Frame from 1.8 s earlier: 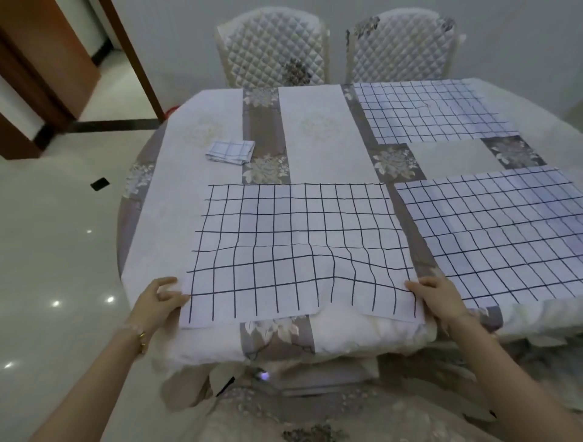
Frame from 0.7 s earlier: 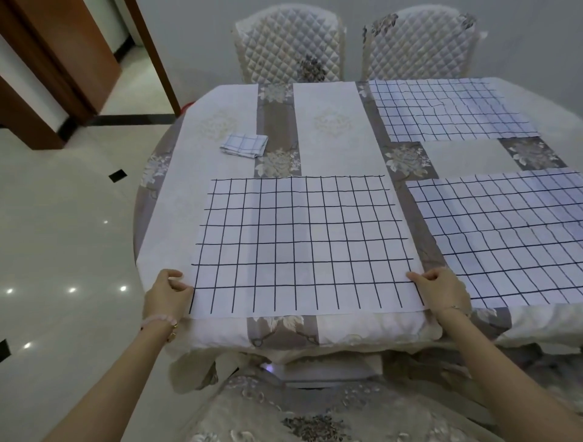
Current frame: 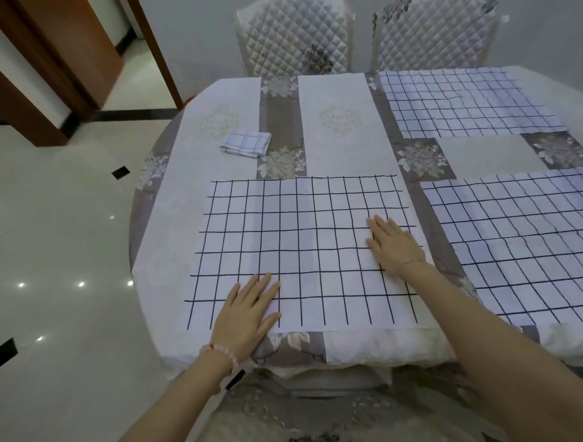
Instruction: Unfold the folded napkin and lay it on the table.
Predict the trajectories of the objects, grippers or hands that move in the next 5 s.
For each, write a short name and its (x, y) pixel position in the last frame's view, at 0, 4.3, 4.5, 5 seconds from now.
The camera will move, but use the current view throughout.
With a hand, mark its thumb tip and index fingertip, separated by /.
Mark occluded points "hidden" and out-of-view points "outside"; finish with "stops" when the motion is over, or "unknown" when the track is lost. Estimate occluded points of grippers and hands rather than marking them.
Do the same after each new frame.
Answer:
left hand: (276, 308)/(275, 285) (96, 173)/(94, 175) (108, 161)/(106, 164) (179, 108)/(181, 112)
right hand: (370, 238)/(370, 217) (145, 212)/(137, 207) (145, 183)/(134, 176) (159, 145)/(160, 142)

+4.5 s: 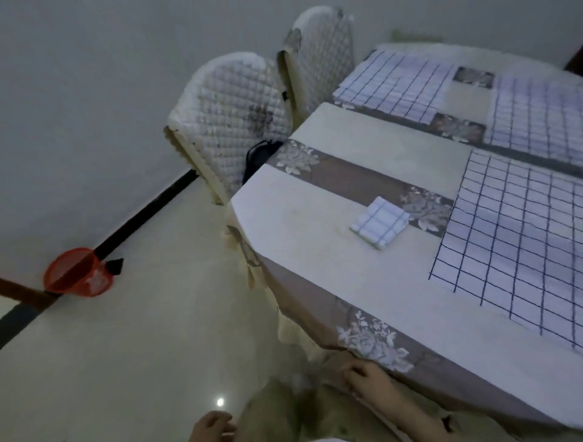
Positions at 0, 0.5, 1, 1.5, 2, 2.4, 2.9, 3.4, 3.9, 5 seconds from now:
white napkin with black grid: (380, 222) (380, 222) (380, 222) (382, 220) (367, 239) (359, 250) (343, 270) (347, 255) (346, 250) (337, 269)
left hand: (227, 427)/(233, 433) (282, 261)/(289, 261) (298, 255)/(296, 260) (298, 259)/(298, 263) (330, 250)/(339, 226) (366, 261)/(374, 239) (332, 222)/(324, 230) (322, 223)/(321, 204) (361, 281)/(367, 254) (316, 204)/(301, 212)
right hand: (345, 371)/(338, 380) (353, 311)/(342, 308) (385, 243)/(384, 236) (375, 228)/(376, 232) (380, 240)/(376, 243) (365, 254)/(358, 244) (385, 260)/(380, 261) (368, 274)/(360, 269) (367, 263)/(349, 258) (396, 269)/(387, 270)

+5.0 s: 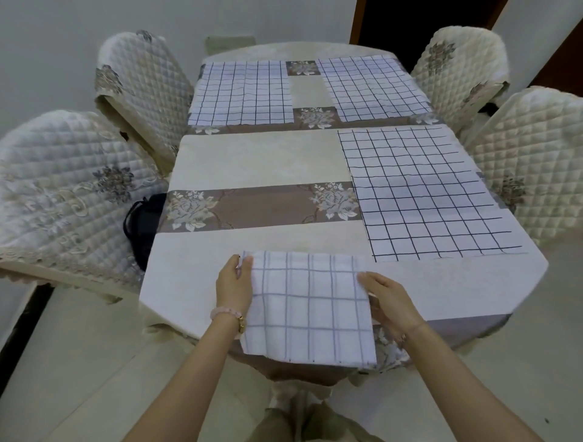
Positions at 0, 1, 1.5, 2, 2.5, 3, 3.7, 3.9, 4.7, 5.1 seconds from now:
white napkin with black grid: (307, 308) (291, 306) (310, 307) (302, 319) (285, 289) (282, 294) (311, 313) (309, 293) (291, 288) (291, 293)
left hand: (248, 255)/(239, 274) (336, 306)/(341, 310) (253, 267)/(254, 274) (228, 251)/(228, 256) (199, 261)/(202, 266) (365, 305)/(355, 277) (305, 272)/(304, 277) (257, 249)/(253, 257) (205, 224)/(198, 226) (191, 271)/(182, 267)
right hand: (356, 276)/(349, 282) (346, 301)/(329, 296) (370, 300)/(365, 299) (379, 262)/(375, 265) (368, 300)/(364, 303) (358, 294)/(370, 308) (379, 294)/(377, 299) (391, 277)/(386, 278) (386, 231)/(384, 237) (384, 285)/(390, 290)

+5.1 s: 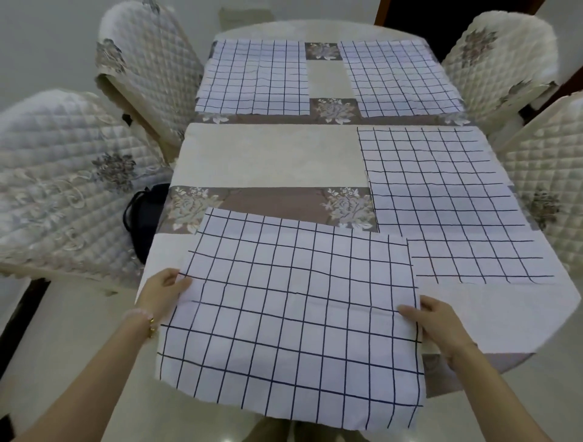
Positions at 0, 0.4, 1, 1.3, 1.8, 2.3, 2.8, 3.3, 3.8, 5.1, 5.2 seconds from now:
white napkin with black grid: (296, 312) (291, 324) (236, 353) (137, 403) outside outside outside outside outside (241, 194) (244, 196)
left hand: (190, 278)/(182, 272) (181, 293)/(171, 285) (57, 390)/(62, 380) outside outside outside outside outside outside (255, 127)/(265, 124) (258, 128)/(266, 127)
right hand: (398, 310)/(403, 315) (395, 317)/(397, 327) (333, 286)/(345, 301) (242, 296)/(245, 304) (47, 338)/(60, 344) outside outside outside outside (249, 262)/(255, 281) (252, 266)/(257, 282)

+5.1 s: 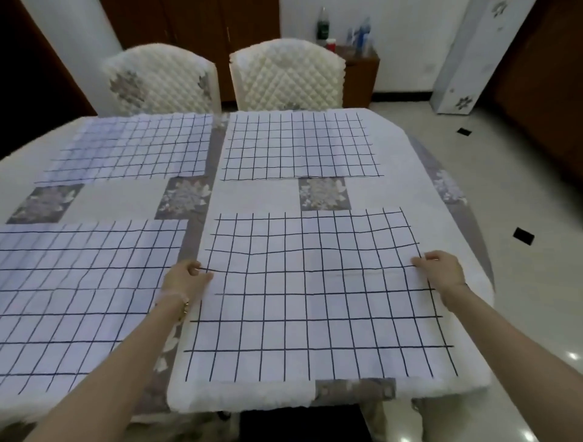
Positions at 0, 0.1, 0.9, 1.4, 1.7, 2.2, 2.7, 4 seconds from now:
left hand: (212, 273)/(201, 266) (210, 273)/(201, 268) (209, 274)/(199, 269) (242, 297)/(235, 279) (247, 307)/(235, 275) (246, 310)/(227, 260) (256, 352)/(261, 317) (222, 410)/(228, 406)
right hand: (410, 258)/(419, 258) (410, 259)/(416, 259) (406, 256)/(413, 262) (404, 301)/(402, 285) (399, 324)/(397, 295) (403, 331)/(400, 299) (366, 279)/(359, 262) (449, 405)/(439, 411)

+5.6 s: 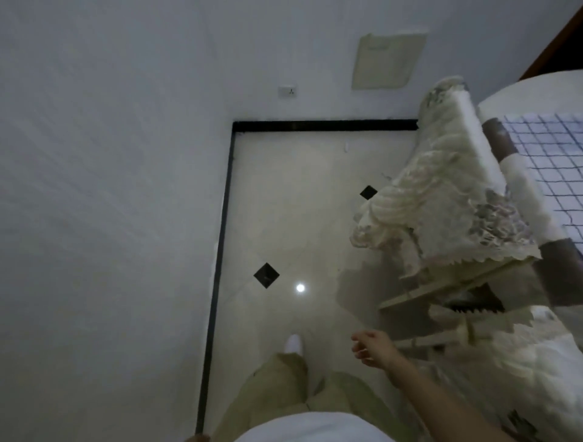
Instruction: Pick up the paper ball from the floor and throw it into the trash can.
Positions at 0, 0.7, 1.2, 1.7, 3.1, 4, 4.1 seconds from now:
crumpled white paper: (346, 147) (346, 147) (346, 147) (346, 147) (343, 151) (396, 75) (403, 63)
crumpled white paper: (387, 177) (387, 177) (387, 177) (387, 177) (387, 175) (430, 90) (436, 83)

